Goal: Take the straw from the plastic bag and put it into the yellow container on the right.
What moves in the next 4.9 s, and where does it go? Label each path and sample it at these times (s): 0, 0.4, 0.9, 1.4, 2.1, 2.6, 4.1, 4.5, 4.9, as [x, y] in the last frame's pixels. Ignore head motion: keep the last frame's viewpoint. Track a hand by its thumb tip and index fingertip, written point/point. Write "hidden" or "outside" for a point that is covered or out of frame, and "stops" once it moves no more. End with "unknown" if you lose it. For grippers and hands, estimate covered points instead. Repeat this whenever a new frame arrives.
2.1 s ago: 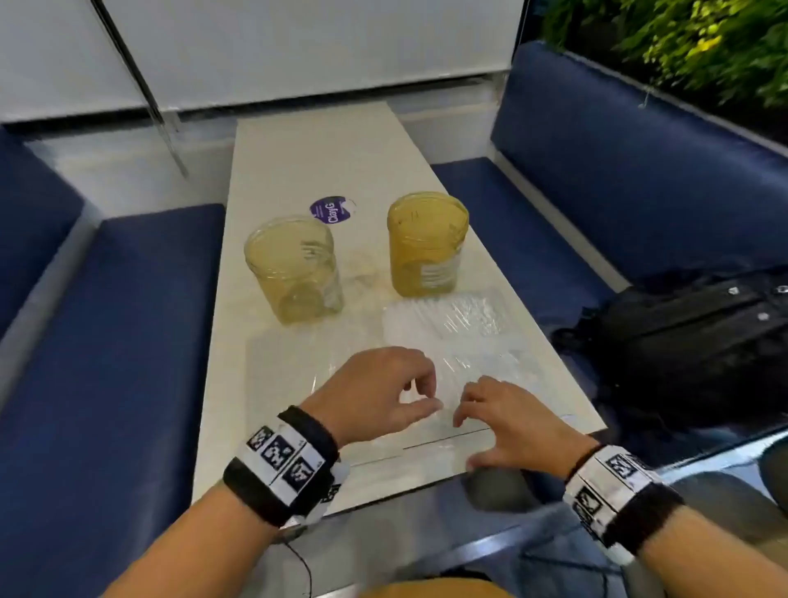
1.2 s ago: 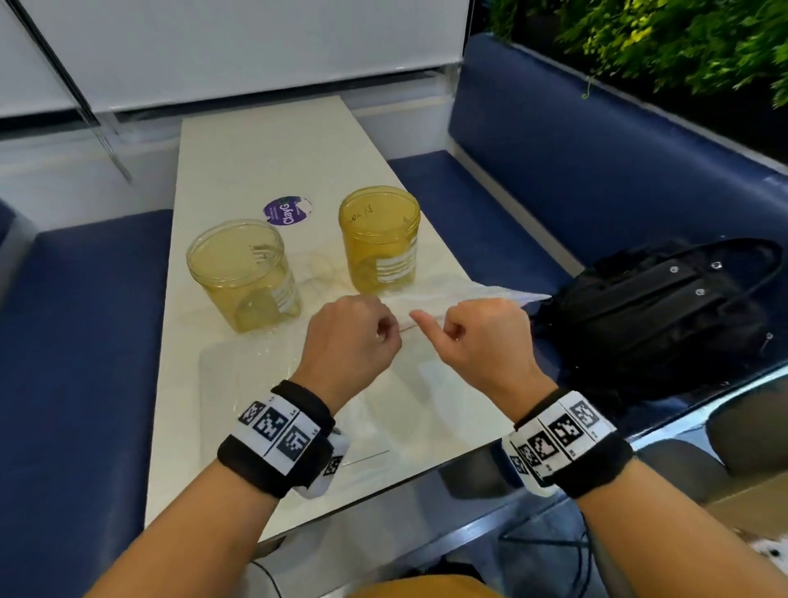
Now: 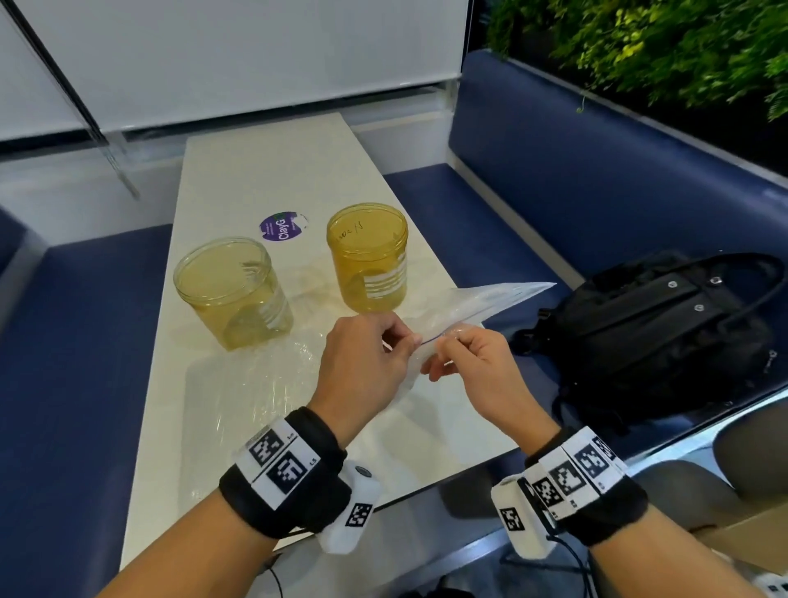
clear zip bag of white straws: [449, 318] [429, 318] [406, 319] [434, 341] [443, 382] [451, 400] [421, 370] [419, 370] [432, 369]
bunch of white wrapped straws: hidden hidden hidden hidden hidden [433, 323] [363, 216] [362, 225] [355, 226]
left hand: [418, 333]/[412, 343] [412, 328]/[417, 337] [333, 264]/[360, 256] [372, 325]/[389, 298] [414, 364]/[429, 325] [438, 343]/[423, 309] [381, 347]/[378, 310] [377, 339]/[377, 303] [384, 332]/[389, 278]
right hand: [443, 344]/[430, 363] [439, 343]/[431, 370] [493, 361]/[518, 381] [460, 342]/[459, 341] [442, 369]/[448, 345] [423, 341]/[415, 294] [326, 191]/[352, 197] [331, 214]/[380, 197] [392, 290]/[406, 319]

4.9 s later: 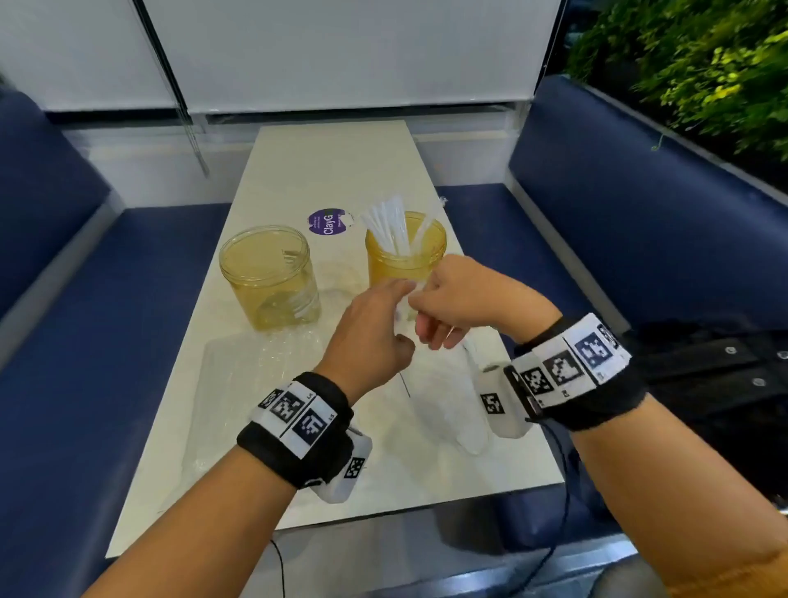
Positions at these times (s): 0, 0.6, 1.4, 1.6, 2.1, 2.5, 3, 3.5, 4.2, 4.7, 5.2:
clear zip bag of white straws: [443, 388] [459, 379] [448, 381] [448, 383] [429, 376] [423, 367] [426, 353] [438, 330] [458, 340] [462, 380] [457, 387]
bunch of white wrapped straws: hidden hidden [425, 286] [420, 264] [453, 115] [417, 175] [410, 218] hidden hidden hidden hidden
left hand: [402, 342]/[418, 289] [426, 365]/[445, 310] [428, 299]/[432, 301] [421, 296]/[427, 294] [419, 357]/[406, 311] [380, 323]/[391, 281] [376, 275]/[386, 248] [401, 271]/[383, 224] [423, 322]/[427, 274] [451, 361]/[444, 298] [441, 326]/[433, 314]
right hand: [417, 301]/[426, 333] [457, 383]/[460, 359] [411, 291]/[425, 267] [377, 283]/[392, 275] [442, 5]/[450, 59] [397, 123]/[402, 143] [379, 213]/[414, 193] [411, 173]/[423, 220] [448, 356]/[452, 357] [469, 346]/[466, 340] [423, 317]/[443, 306]

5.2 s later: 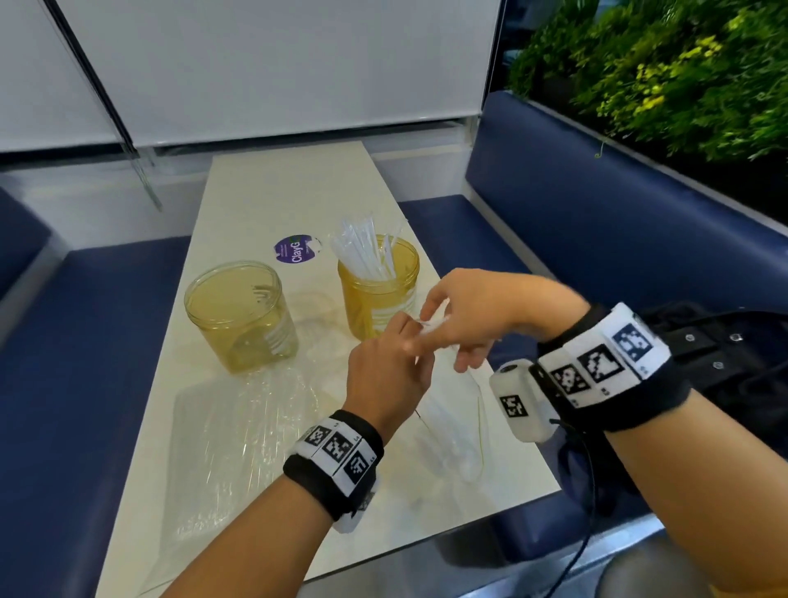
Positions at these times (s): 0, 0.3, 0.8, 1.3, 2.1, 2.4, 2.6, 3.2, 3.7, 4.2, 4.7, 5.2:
clear zip bag of white straws: [449, 413] [449, 389] [418, 383] [403, 366] [409, 359] [406, 355] [409, 353] [455, 369] [448, 392] [442, 373] [420, 378] [392, 372]
bunch of white wrapped straws: [428, 328] [401, 272] [432, 119] [384, 219] hidden hidden hidden hidden hidden hidden hidden hidden
bunch of white wrapped straws: hidden hidden hidden hidden hidden hidden hidden hidden hidden [403, 315] [355, 279] [413, 106]
left hand: [426, 353]/[417, 341] [405, 306]/[401, 302] [396, 354]/[371, 311] [345, 333]/[343, 286] [343, 318]/[338, 270] [346, 315]/[337, 264] [365, 316]/[351, 258] [418, 360]/[422, 300] [438, 384]/[418, 312] [405, 332]/[383, 332] [400, 316]/[366, 303] [358, 357]/[332, 314]
right hand: [410, 349]/[427, 334] [379, 298]/[378, 268] [422, 42]/[426, 91] [364, 198]/[369, 218] [356, 252]/[343, 231] [354, 239]/[345, 221] [371, 193]/[382, 218] [440, 408]/[455, 404] [459, 355]/[456, 350] [376, 333]/[382, 300] [319, 282]/[330, 293] [391, 31]/[403, 46]

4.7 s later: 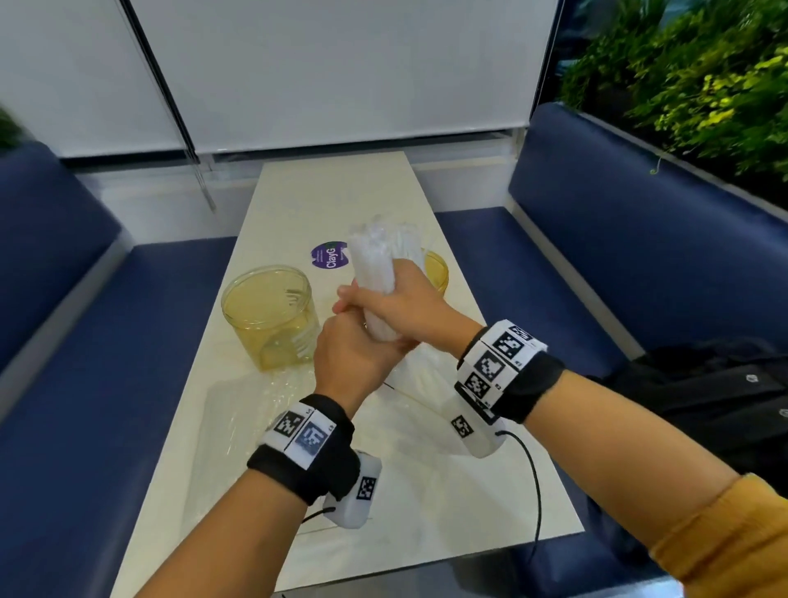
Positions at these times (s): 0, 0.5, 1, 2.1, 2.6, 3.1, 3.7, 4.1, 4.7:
clear zip bag of white straws: [437, 395] [409, 386] [401, 379] [408, 367] [407, 369] [409, 369] [409, 364] [404, 373] [439, 385]
bunch of white wrapped straws: [378, 290] [445, 120] [410, 176] [396, 245] [389, 243] [397, 252] hidden hidden hidden
left hand: [420, 330]/[388, 313] [375, 367]/[354, 323] [343, 342]/[337, 300] [352, 328]/[346, 287] [348, 330]/[344, 289] [349, 330]/[344, 288] [348, 324]/[345, 284] [343, 328]/[341, 288] [393, 347]/[396, 281]
right hand: [341, 291]/[352, 302] [426, 48]/[437, 61] [392, 117]/[398, 133] [378, 220]/[413, 188] [357, 259]/[363, 187] [375, 259]/[383, 231] [368, 255]/[376, 226] [383, 243]/[386, 214] [391, 293]/[403, 321]

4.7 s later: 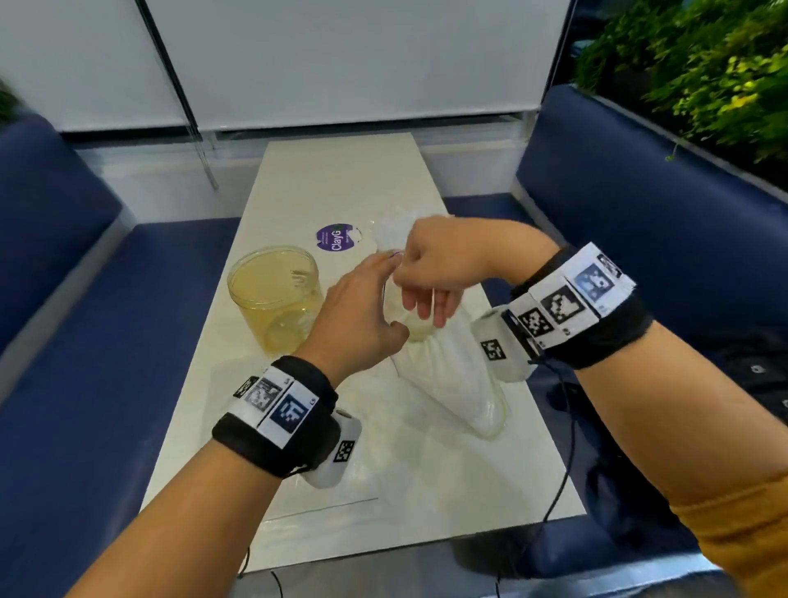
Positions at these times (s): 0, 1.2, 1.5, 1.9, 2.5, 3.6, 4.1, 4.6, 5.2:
clear zip bag of white straws: [449, 367] [465, 396] [441, 369] [432, 404] [451, 412] stops
bunch of white wrapped straws: hidden [472, 359] [476, 244] [493, 43] [406, 169] [415, 239] stops
left hand: [402, 329]/[406, 262] [419, 375]/[438, 312] [390, 359]/[391, 309] [395, 385]/[406, 349] [410, 257]/[390, 270] [403, 221]/[384, 201] [423, 280]/[386, 211] [393, 240]/[380, 205] [412, 244]/[392, 198]
right hand: [402, 274]/[414, 303] [488, 360]/[498, 368] [546, 265]/[529, 262] [432, 96]/[426, 137] [386, 201]/[396, 218] [418, 185]/[412, 190] [396, 244]/[407, 216] [409, 201]/[408, 206] [410, 199]/[404, 194]

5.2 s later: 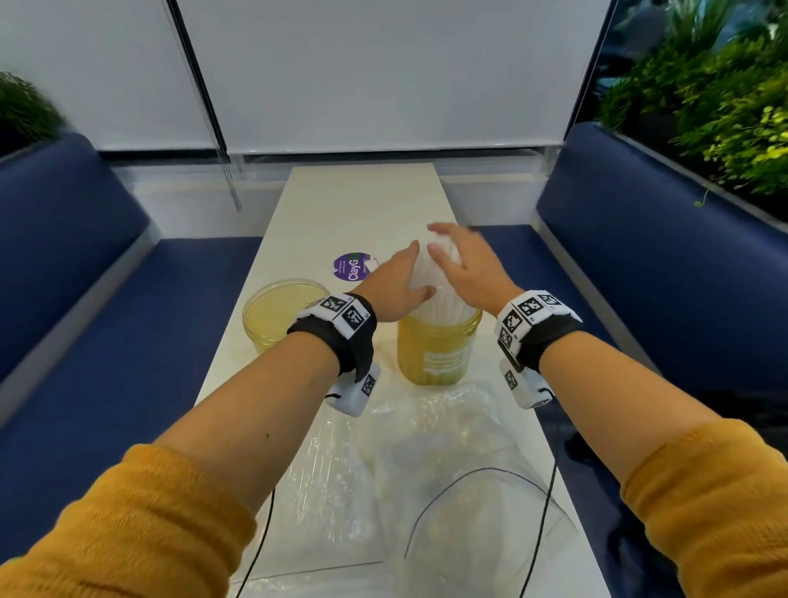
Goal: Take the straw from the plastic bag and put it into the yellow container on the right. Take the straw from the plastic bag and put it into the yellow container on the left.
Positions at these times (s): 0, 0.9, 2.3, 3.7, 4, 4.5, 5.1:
clear zip bag of transparent straws: [320, 493] [271, 474] [175, 480] [208, 477] [206, 496] [219, 483] [222, 470]
left hand: [433, 289]/[415, 240] outside/[241, 584] [193, 415]/[194, 433] [193, 457]/[225, 399] [208, 465]/[253, 404] [234, 475]/[256, 401] [255, 415]/[243, 395]
right hand: [434, 244]/[428, 236] outside/[274, 540] [207, 397]/[211, 438] [208, 422]/[213, 425] [241, 456]/[256, 433] [264, 455]/[266, 427] [127, 421]/[176, 361]

